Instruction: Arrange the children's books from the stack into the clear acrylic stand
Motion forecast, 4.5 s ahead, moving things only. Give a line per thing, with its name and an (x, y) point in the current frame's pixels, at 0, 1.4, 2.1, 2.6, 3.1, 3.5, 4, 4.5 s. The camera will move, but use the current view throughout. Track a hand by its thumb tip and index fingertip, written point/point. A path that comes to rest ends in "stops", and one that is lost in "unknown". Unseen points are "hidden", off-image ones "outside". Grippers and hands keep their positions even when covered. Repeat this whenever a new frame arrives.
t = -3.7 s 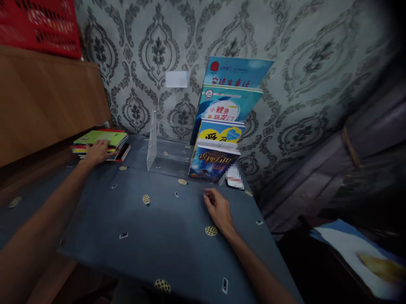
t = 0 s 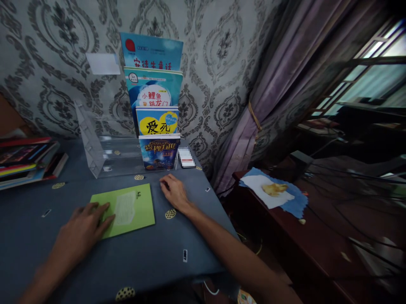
green paperback with a girl on the cover: (122, 211) (158, 211) (156, 211) (155, 215) (156, 212) (156, 212) (160, 210) (157, 206)
left hand: (111, 215)/(111, 206) (145, 200)/(148, 196) (141, 199)/(140, 196) (147, 205)/(144, 197) (152, 226)/(152, 204) (152, 238)/(156, 214) (145, 223)/(142, 230) (139, 204)/(137, 214)
right hand: (163, 184)/(158, 183) (175, 192)/(169, 187) (174, 191)/(169, 189) (160, 205)/(158, 195) (159, 233)/(161, 207) (164, 238)/(164, 210) (181, 218)/(178, 199) (175, 190)/(173, 184)

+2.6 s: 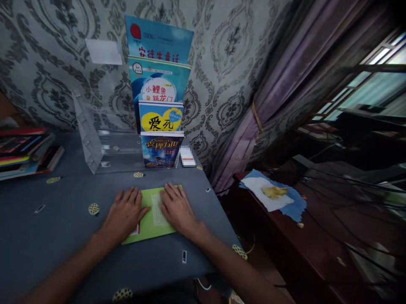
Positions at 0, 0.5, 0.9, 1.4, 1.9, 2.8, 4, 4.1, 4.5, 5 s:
green paperback with a girl on the cover: (154, 214) (156, 211) (156, 211) (160, 210) (157, 206) (163, 212) (159, 208) (160, 207) (161, 207) (161, 212)
left hand: (146, 203)/(143, 195) (151, 225)/(151, 203) (151, 237)/(155, 213) (145, 224)/(142, 231) (140, 204)/(137, 214) (141, 201)/(144, 193) (171, 246)/(194, 241) (172, 246)/(193, 240) (176, 242)/(186, 239) (158, 210)/(162, 198)
right hand: (160, 204)/(157, 193) (159, 232)/(160, 206) (163, 238)/(163, 209) (182, 219)/(179, 199) (177, 190)/(175, 183) (147, 198)/(143, 185) (171, 190)/(165, 182) (172, 194)/(166, 185) (180, 219)/(173, 205) (181, 227)/(175, 212)

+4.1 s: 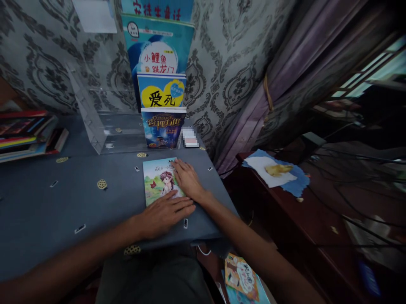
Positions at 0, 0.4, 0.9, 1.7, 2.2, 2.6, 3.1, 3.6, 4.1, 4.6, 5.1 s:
left hand: (175, 214)/(195, 210) (179, 210)/(189, 209) (162, 185)/(166, 175) (151, 168)/(155, 163) (151, 168)/(155, 161) (151, 168)/(154, 162) (149, 168)/(152, 161) (148, 168)/(152, 162) (148, 168)/(151, 162) (146, 166)/(150, 162) (156, 175)/(159, 173)
right hand: (176, 172)/(170, 164) (183, 193)/(177, 182) (184, 200)/(178, 187) (170, 202)/(170, 180) (155, 170)/(156, 157) (165, 166)/(166, 156) (167, 165)/(167, 156) (170, 162)/(168, 156) (173, 169)/(170, 163) (175, 162)/(172, 156) (178, 163)/(175, 161)

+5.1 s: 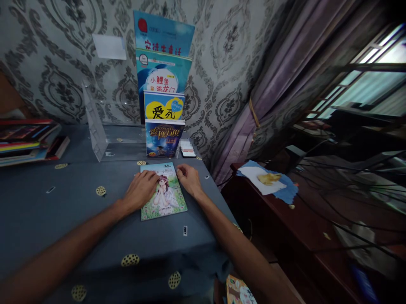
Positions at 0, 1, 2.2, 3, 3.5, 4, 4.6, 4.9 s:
green paperback with a girl on the cover: (161, 190) (159, 188) (160, 190) (152, 191) stops
left hand: (156, 182)/(159, 180) (161, 172)/(160, 178) (169, 183)/(164, 179) (168, 188)/(164, 192) (171, 196)/(166, 193) (149, 186)/(152, 179) (140, 180)/(145, 176) (139, 180)/(144, 175)
right hand: (177, 171)/(174, 169) (168, 173)/(166, 160) (174, 165)/(167, 161) (175, 163)/(170, 162) (170, 169)/(165, 166) (153, 172)/(147, 169) (146, 198)/(144, 187) (149, 198)/(146, 187)

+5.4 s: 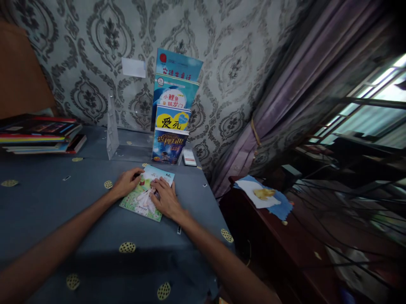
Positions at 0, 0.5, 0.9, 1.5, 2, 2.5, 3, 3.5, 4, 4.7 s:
green paperback with a girl on the cover: (149, 191) (149, 191) (152, 186) (149, 180) (152, 181) (152, 181) (150, 180) (144, 195) stops
left hand: (142, 177)/(145, 173) (146, 178)/(145, 172) (145, 175)/(145, 169) (137, 168)/(139, 166) (150, 171)/(145, 166) (150, 169)/(145, 167) (150, 169)/(146, 167) (144, 176)/(151, 173) (157, 183)/(171, 181) (159, 183)/(173, 183)
right hand: (151, 195)/(148, 185) (152, 193)/(151, 182) (155, 178)/(160, 168) (159, 174)/(157, 171) (162, 173)/(159, 173) (161, 174)/(159, 174) (163, 173)/(160, 174) (166, 173)/(166, 174) (176, 165)/(173, 172) (176, 166)/(174, 171)

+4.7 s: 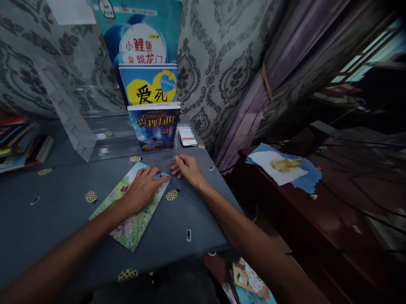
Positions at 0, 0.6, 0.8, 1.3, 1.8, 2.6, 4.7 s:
green paperback with a girl on the cover: (133, 201) (136, 202) (134, 202) (137, 187) (137, 185) (138, 184) (145, 182)
left hand: (153, 183)/(172, 178) (131, 248)/(150, 207) (125, 247)/(144, 210) (142, 220)/(152, 194) (142, 216)/(154, 205) (136, 218)/(151, 219) (134, 164)/(133, 158)
right hand: (171, 156)/(170, 162) (166, 162)/(167, 168) (167, 163)/(167, 167) (167, 163)/(163, 164) (162, 171)/(157, 170) (153, 185)/(153, 178) (162, 168)/(163, 170)

